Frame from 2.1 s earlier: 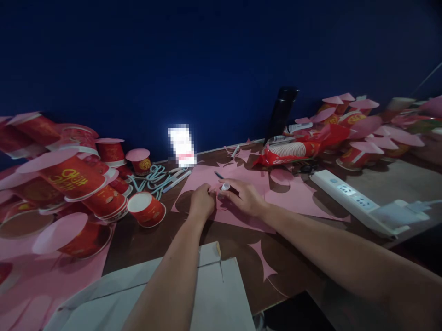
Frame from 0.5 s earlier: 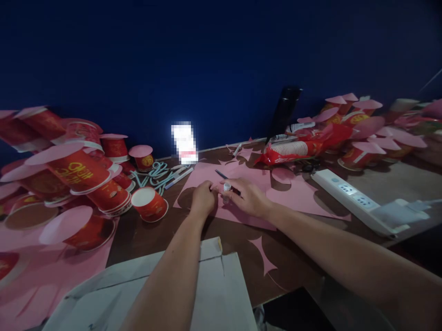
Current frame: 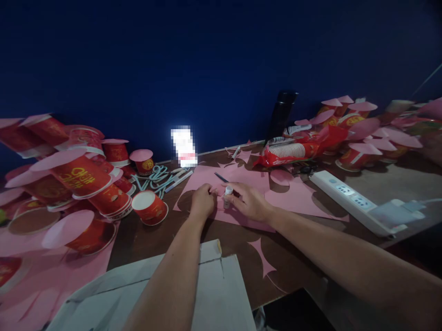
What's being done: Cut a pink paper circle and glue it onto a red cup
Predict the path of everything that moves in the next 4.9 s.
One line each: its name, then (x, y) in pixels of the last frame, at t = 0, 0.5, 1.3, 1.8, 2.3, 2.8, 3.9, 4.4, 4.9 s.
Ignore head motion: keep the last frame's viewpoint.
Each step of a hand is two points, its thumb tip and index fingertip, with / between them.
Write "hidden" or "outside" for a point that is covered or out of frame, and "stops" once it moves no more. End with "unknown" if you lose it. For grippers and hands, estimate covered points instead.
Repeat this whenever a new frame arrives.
white glue stick: (228, 192) (236, 186) (223, 188) (224, 196) (224, 195) (227, 195) (250, 173) (253, 176) (253, 176)
pink paper circle: (218, 190) (220, 190) (216, 189) (216, 192) (216, 192) (218, 193) (216, 187) (231, 182) (236, 183)
left hand: (215, 190)/(214, 195) (215, 189)/(214, 195) (215, 191)/(215, 195) (215, 190)/(215, 194) (215, 191)/(215, 194) (215, 190)/(214, 194) (215, 186)/(215, 188) (230, 194)/(233, 190) (218, 183)/(214, 181)
right hand: (226, 194)/(222, 190) (240, 177)/(234, 181) (224, 191)/(215, 179) (224, 197)/(213, 187) (225, 197)/(214, 187) (228, 197)/(217, 185) (246, 174)/(253, 166) (240, 176)/(241, 186) (242, 179)/(249, 188)

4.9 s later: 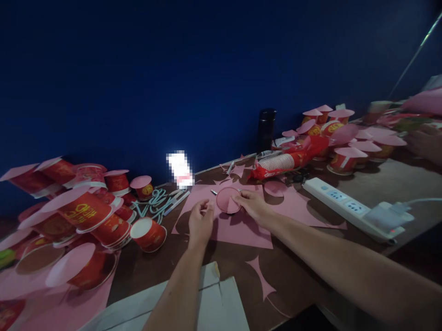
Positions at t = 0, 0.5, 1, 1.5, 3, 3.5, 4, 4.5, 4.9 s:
left hand: (211, 203)/(209, 201) (217, 205)/(217, 213) (218, 205)/(217, 214) (221, 206)/(219, 214) (226, 212)/(225, 217) stops
right hand: (233, 196)/(242, 204) (230, 200)/(234, 207) (231, 201)/(232, 207) (231, 201)/(233, 207) (225, 207)/(226, 210) (225, 205)/(227, 209) (225, 205)/(228, 209) (229, 196)/(229, 205) (225, 208)/(228, 211)

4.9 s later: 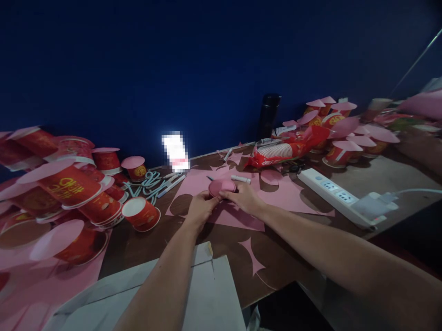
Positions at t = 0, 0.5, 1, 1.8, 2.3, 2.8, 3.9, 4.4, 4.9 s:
white glue stick: (240, 178) (240, 178) (240, 178) (237, 177) (239, 178) (237, 178) (237, 178) (240, 172) (242, 169)
pink paper circle: (222, 188) (216, 184) (220, 192) (208, 185) (196, 185) (195, 182) (194, 177) stops
red paper cup with white base: (141, 214) (141, 214) (141, 214) (141, 214) (141, 214) (141, 214) (135, 207) (166, 200) (218, 200)
left hand: (225, 195)/(222, 198) (213, 190)/(212, 190) (205, 195)/(211, 188) (199, 182)/(194, 176) (192, 192)/(187, 185) unknown
right hand: (221, 191)/(225, 195) (222, 194)/(221, 179) (228, 182)/(221, 180) (237, 175)/(234, 169) (236, 185)/(233, 182) (236, 182)/(231, 180) (236, 180)/(239, 174) (239, 175)/(241, 168) (238, 173)/(240, 167)

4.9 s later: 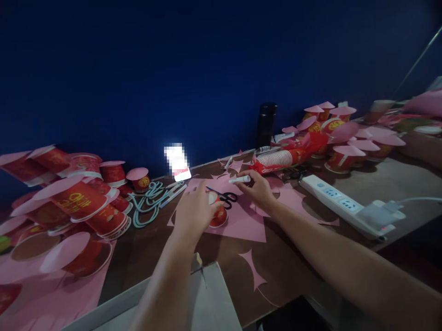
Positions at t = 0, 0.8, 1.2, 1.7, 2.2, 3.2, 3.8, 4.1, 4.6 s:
white glue stick: (240, 179) (235, 180) (226, 157) (224, 170) (222, 170) (224, 168) (218, 169) stops
red paper cup with white base: (217, 211) (210, 196) (211, 189) stops
left hand: (221, 201)/(209, 181) (221, 202)/(209, 192) (219, 195)/(208, 185) stops
right hand: (237, 182)/(238, 177) (234, 179)/(234, 180) (227, 155)/(225, 156) (225, 170)/(224, 167) (222, 170)/(220, 167) (226, 164)/(225, 166) (218, 167)/(217, 163) (217, 169)/(216, 160) (219, 169)/(220, 157)

